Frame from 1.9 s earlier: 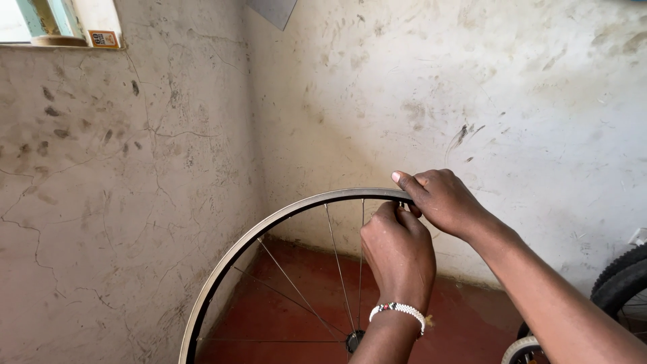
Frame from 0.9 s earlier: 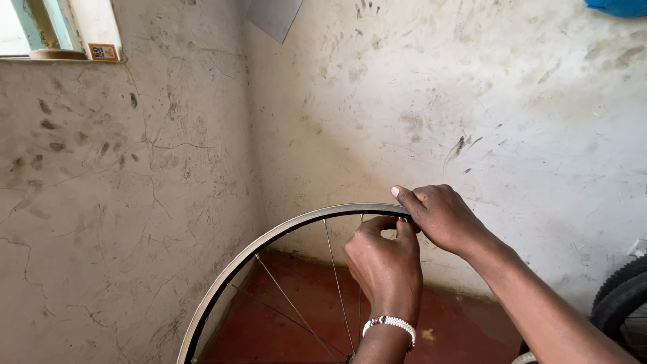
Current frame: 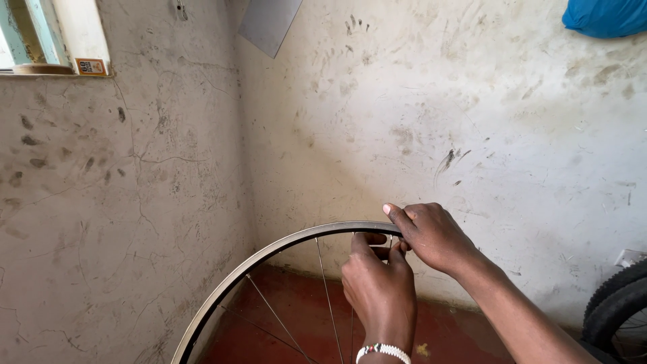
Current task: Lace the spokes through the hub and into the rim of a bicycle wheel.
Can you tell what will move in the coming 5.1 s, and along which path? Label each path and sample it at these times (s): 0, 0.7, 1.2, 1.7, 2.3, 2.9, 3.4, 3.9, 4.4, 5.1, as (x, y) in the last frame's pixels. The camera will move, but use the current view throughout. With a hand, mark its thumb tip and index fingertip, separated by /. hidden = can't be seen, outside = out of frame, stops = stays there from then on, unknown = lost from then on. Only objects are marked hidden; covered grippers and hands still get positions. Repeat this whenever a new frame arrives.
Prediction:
bicycle wheel with silver and black rim: (344, 308) (347, 303) (351, 303) (359, 302) (363, 305) (357, 305) stops
small silver spoke nipple: (391, 239) (393, 241) (389, 241) (390, 232) (390, 221) (409, 223) hidden hidden hidden hidden
left hand: (397, 243)/(387, 246) (384, 250)/(390, 244) (391, 247)/(370, 225) (392, 237)/(372, 223) (395, 236)/(373, 224) (360, 235)/(373, 224) (350, 234)/(362, 221) (353, 246)/(362, 256) (357, 240)/(352, 248) (358, 240)/(357, 248)
right hand: (387, 207)/(417, 240) (388, 207)/(413, 247) (385, 214)/(386, 229) (406, 225)/(389, 230) (390, 222)/(381, 227) (416, 209)/(411, 197) (357, 192)/(361, 211) (357, 191)/(364, 211) (352, 195)/(364, 212) (352, 194)/(364, 212)

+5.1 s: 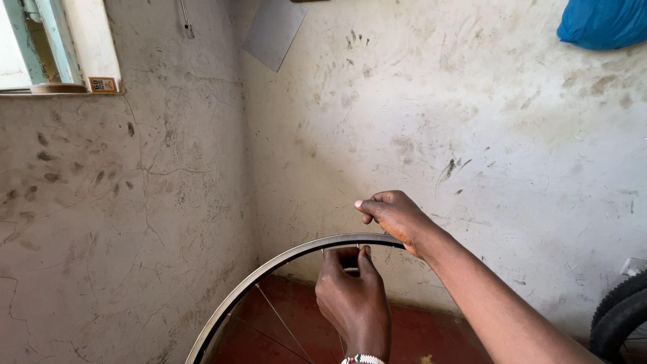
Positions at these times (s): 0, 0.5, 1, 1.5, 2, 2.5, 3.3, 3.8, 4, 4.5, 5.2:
bicycle wheel with silver and black rim: (359, 313) (357, 316) (361, 315) (370, 309) (372, 314) (372, 315) (374, 313) (369, 319) (367, 323) (366, 320) (370, 314)
small silver spoke nipple: (359, 247) hidden hidden hidden (362, 228) (364, 215) (381, 213) hidden hidden hidden hidden
left hand: (363, 250)/(362, 258) (352, 244)/(352, 245) (356, 251)/(351, 234) (356, 242)/(351, 230) (357, 241)/(347, 233) (353, 246)/(344, 233) (331, 249)/(347, 247) (339, 246)/(336, 252) (341, 247)/(338, 251) (336, 247)/(340, 250) (326, 272)/(327, 255)
right hand: (356, 204)/(369, 221) (356, 203)/(370, 220) (357, 205)/(368, 222) (361, 227)/(354, 230) (366, 230)/(356, 234) (370, 212)/(359, 215) (387, 210)/(387, 214) (385, 209)/(386, 217) (383, 209)/(382, 220) stops

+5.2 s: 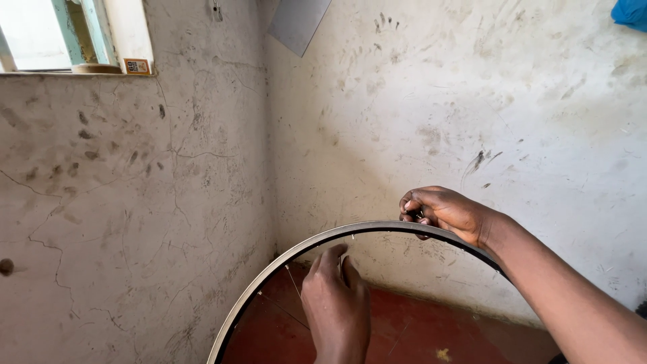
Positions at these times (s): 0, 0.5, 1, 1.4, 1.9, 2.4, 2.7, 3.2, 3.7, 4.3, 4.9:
bicycle wheel with silver and black rim: (386, 308) (391, 307) (391, 301) (392, 302) (392, 305) (394, 311) (392, 314) (390, 305) (380, 304) (395, 320) (395, 340)
small silver spoke nipple: (353, 237) (353, 237) hidden hidden hidden (358, 228) (363, 215) hidden hidden hidden hidden
left hand: (343, 264)/(345, 247) (358, 251)/(347, 228) (355, 241)/(349, 230) (356, 243)/(333, 229) (358, 243)/(336, 230) (358, 244)/(338, 234) (357, 243)/(340, 237) (309, 272)/(293, 281) (391, 244)/(375, 237) (417, 244)/(409, 227) (416, 242)/(404, 239)
right hand: (407, 205)/(407, 217) (409, 206)/(409, 215) (387, 207)/(383, 212) (361, 229)/(349, 233) (356, 227)/(350, 235) (358, 229)/(355, 236) (365, 214)/(360, 219) (386, 211)/(384, 217) (470, 251)/(464, 256) (433, 216)/(433, 228) (397, 215)/(409, 227)

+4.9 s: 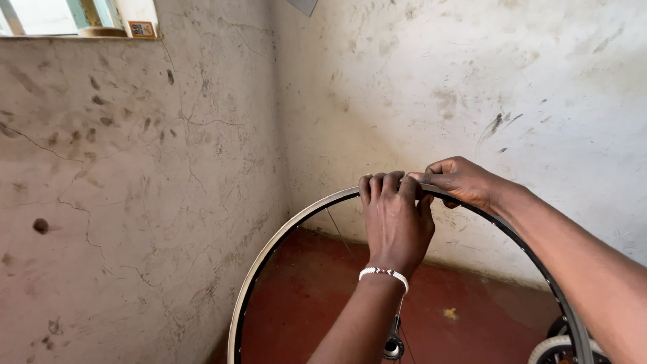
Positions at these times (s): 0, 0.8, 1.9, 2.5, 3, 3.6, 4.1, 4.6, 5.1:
bicycle wheel with silver and black rim: (406, 293) (396, 287) (403, 291) (402, 289) (401, 287) (399, 283) (392, 271) (396, 275) (398, 287)
small silver spoke nipple: hidden hidden (428, 199) (426, 199) (425, 197) (425, 197) (422, 193) (426, 188) (430, 182)
left hand: (429, 203)/(417, 200) (425, 207)/(422, 204) (430, 207)/(428, 206) (428, 207)/(432, 212) (428, 207)/(430, 207) (426, 208)/(431, 203) (408, 193)/(411, 189) (432, 203)/(407, 183) (428, 198)/(406, 181)
right hand: (410, 177)/(422, 189) (404, 180)/(425, 193) (407, 176)/(429, 190) (407, 178)/(427, 193) (407, 177)/(427, 192) (407, 176)/(432, 193) (422, 180)/(423, 178) (435, 184)/(423, 178) (436, 185)/(423, 178)

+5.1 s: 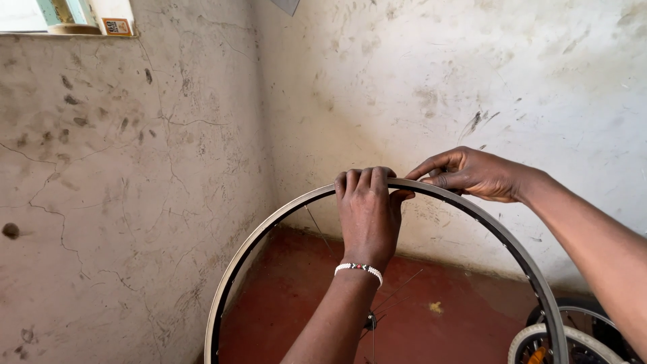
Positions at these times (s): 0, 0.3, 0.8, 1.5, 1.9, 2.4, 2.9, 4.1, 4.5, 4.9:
bicycle wheel with silver and black rim: (384, 288) (388, 288) (391, 279) (388, 282) (385, 298) (385, 307) (390, 305) (384, 287) (386, 277) (388, 280)
small silver spoke nipple: (413, 183) (415, 180) (436, 155) hidden hidden hidden hidden hidden hidden hidden
small silver spoke nipple: hidden hidden hidden (369, 192) (382, 187) (386, 182) stops
left hand: (412, 198)/(390, 182) (414, 198)/(392, 182) (407, 200)/(400, 180) (368, 194)/(369, 196) (385, 190)/(388, 191) (390, 185)/(394, 188) (396, 184)/(389, 188) (393, 194)/(394, 192) (374, 185)/(358, 168) (377, 191)/(359, 177)
right hand: (420, 185)/(407, 179) (416, 183)/(403, 181) (442, 148)/(431, 147) (374, 177)/(385, 195) (372, 175)/(381, 192) (377, 168)/(385, 183) (380, 172)/(392, 183) (372, 169)/(388, 188) (372, 168)/(381, 180) (382, 167)/(377, 162)

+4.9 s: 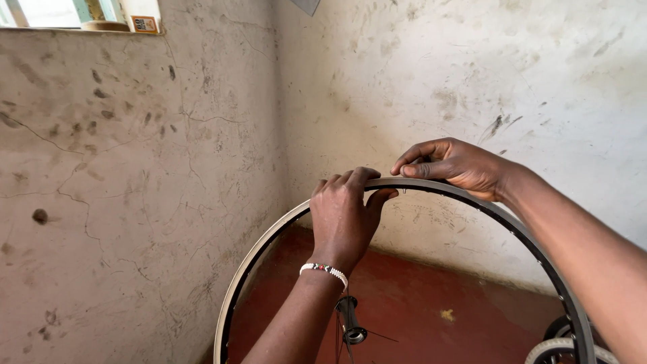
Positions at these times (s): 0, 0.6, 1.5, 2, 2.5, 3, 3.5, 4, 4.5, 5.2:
bicycle wheel with silver and black rim: (402, 288) (401, 290) (405, 292) (410, 291) (413, 290) (395, 286) (408, 278) (386, 265) (379, 266) (377, 266)
small silver spoke nipple: (404, 191) (404, 191) (408, 180) (414, 179) hidden hidden hidden hidden hidden hidden
left hand: (394, 194)/(376, 178) (405, 203)/(372, 183) (410, 198)/(372, 187) (413, 197)/(374, 188) (387, 204)/(377, 189) (358, 211)/(345, 213) (390, 213)/(369, 196) (355, 208)/(348, 198) (380, 198)/(399, 206) (382, 197)/(396, 201)
right hand: (400, 169)/(395, 164) (410, 180)/(398, 178) (409, 176)/(399, 182) (417, 178)/(405, 179) (404, 168)/(412, 185) (444, 190)/(465, 212) (463, 182)/(472, 198) (384, 168)/(376, 184) (365, 161)/(395, 176) (360, 175)/(379, 189)

